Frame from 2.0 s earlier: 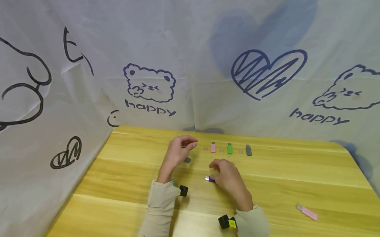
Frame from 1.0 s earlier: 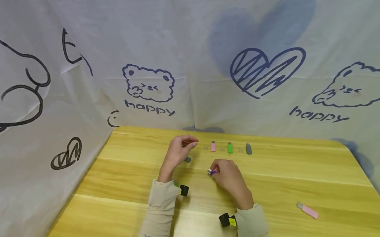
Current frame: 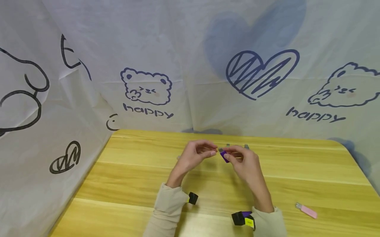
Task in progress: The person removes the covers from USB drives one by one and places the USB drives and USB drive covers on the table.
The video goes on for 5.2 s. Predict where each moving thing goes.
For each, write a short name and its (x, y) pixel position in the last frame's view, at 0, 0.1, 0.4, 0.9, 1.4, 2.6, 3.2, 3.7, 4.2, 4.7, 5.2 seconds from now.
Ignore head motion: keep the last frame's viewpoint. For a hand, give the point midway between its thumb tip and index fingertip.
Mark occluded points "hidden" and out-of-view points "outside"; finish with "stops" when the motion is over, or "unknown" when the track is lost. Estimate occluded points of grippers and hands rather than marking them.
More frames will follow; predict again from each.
purple USB drive: (224, 156) (223, 155) (221, 156) (220, 156) (218, 156) (225, 159) (241, 153) (263, 146) (266, 151) stops
clear USB cover: (221, 151) (220, 150) (219, 151) (217, 151) (215, 151) (207, 144) (213, 147) (210, 147) (210, 147) (212, 148) (215, 150)
left hand: (214, 148) (214, 147) (215, 147) (213, 147) (212, 147) (207, 141) (208, 145) (207, 145) (207, 145) (208, 146) (212, 147)
right hand: (221, 150) (220, 150) (219, 150) (217, 151) (216, 151) (222, 154) (238, 149) (259, 143) (261, 146) (262, 149) (265, 146)

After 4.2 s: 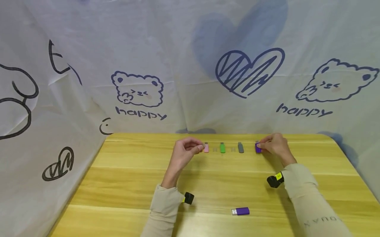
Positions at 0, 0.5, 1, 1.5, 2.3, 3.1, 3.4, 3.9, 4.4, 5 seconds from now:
clear USB cover: (204, 146) (205, 147) (209, 149) (213, 151) (246, 155) (253, 152) stops
left hand: (201, 144) (202, 146) (205, 147) (211, 150) (242, 152) (249, 149) (249, 148) (243, 143) (229, 152) (220, 156)
right hand: (254, 143) (255, 146) (257, 143) (262, 148) (286, 154) (299, 156) (300, 156) (294, 156) (281, 156) (273, 157)

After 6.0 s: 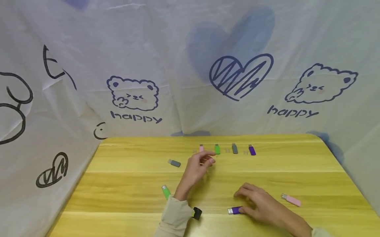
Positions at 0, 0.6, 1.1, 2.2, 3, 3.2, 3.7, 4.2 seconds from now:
purple USB drive: (236, 211) (238, 210) (238, 196) (229, 156) (223, 158) (223, 159) (222, 160) (228, 159)
clear USB cover: (230, 211) (232, 214) (231, 196) (223, 155) (218, 158) (218, 159) (217, 159) (210, 155)
right hand: (232, 199) (232, 207) (232, 194) (225, 154) (220, 157) (220, 157) (220, 157) (225, 157)

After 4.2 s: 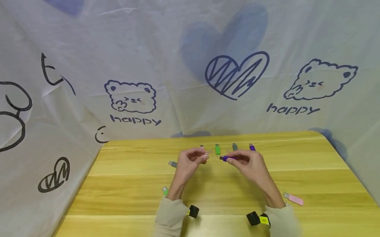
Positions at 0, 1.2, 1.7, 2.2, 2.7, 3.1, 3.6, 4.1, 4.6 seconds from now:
purple USB drive: (227, 159) (257, 161) (260, 163) stops
clear USB cover: (208, 155) (215, 160) (234, 165) (246, 162) stops
left hand: (207, 154) (212, 158) (231, 162) (243, 158) (247, 160) (244, 158) (215, 153) (188, 145) (177, 143)
right hand: (224, 157) (253, 157) (257, 162) (265, 158) (297, 154) (296, 156) (287, 155) (276, 154) (252, 150)

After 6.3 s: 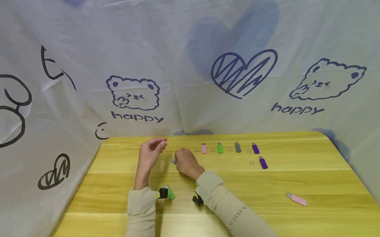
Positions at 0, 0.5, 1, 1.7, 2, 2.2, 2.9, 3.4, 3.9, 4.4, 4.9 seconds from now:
gray USB drive: (176, 161) (182, 162) (201, 158) (216, 158) (216, 157) (215, 157) (215, 158) (215, 158) (214, 158) (213, 159) (229, 152)
clear USB cover: (173, 161) (178, 161) (197, 158) (212, 155) (212, 155) (211, 154) (212, 156) (212, 156) (210, 156) (209, 155) (197, 149)
left hand: (165, 140) (169, 140) (181, 142) (200, 149) (206, 150) (208, 151) (210, 153) (209, 154) (208, 153) (204, 151) (196, 147)
right hand: (177, 160) (180, 160) (198, 158) (215, 155) (215, 154) (214, 155) (213, 156) (213, 156) (212, 156) (213, 157) (226, 150)

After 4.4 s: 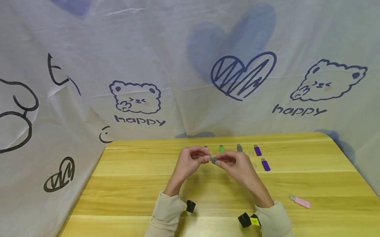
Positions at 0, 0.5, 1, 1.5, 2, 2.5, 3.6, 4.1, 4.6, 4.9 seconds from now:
gray USB drive: (214, 161) (230, 154) (246, 155) (243, 164) stops
clear USB cover: (210, 157) (198, 152) (202, 154) (207, 156) (215, 163) (227, 167) (238, 167) stops
left hand: (206, 153) (197, 150) (200, 151) (205, 154) (213, 159) (223, 162) (235, 162) (225, 157) (201, 146) (185, 142)
right hand: (215, 159) (227, 152) (242, 151) (240, 160) (241, 162) (248, 155) (277, 150) (271, 150) (258, 149) (250, 149)

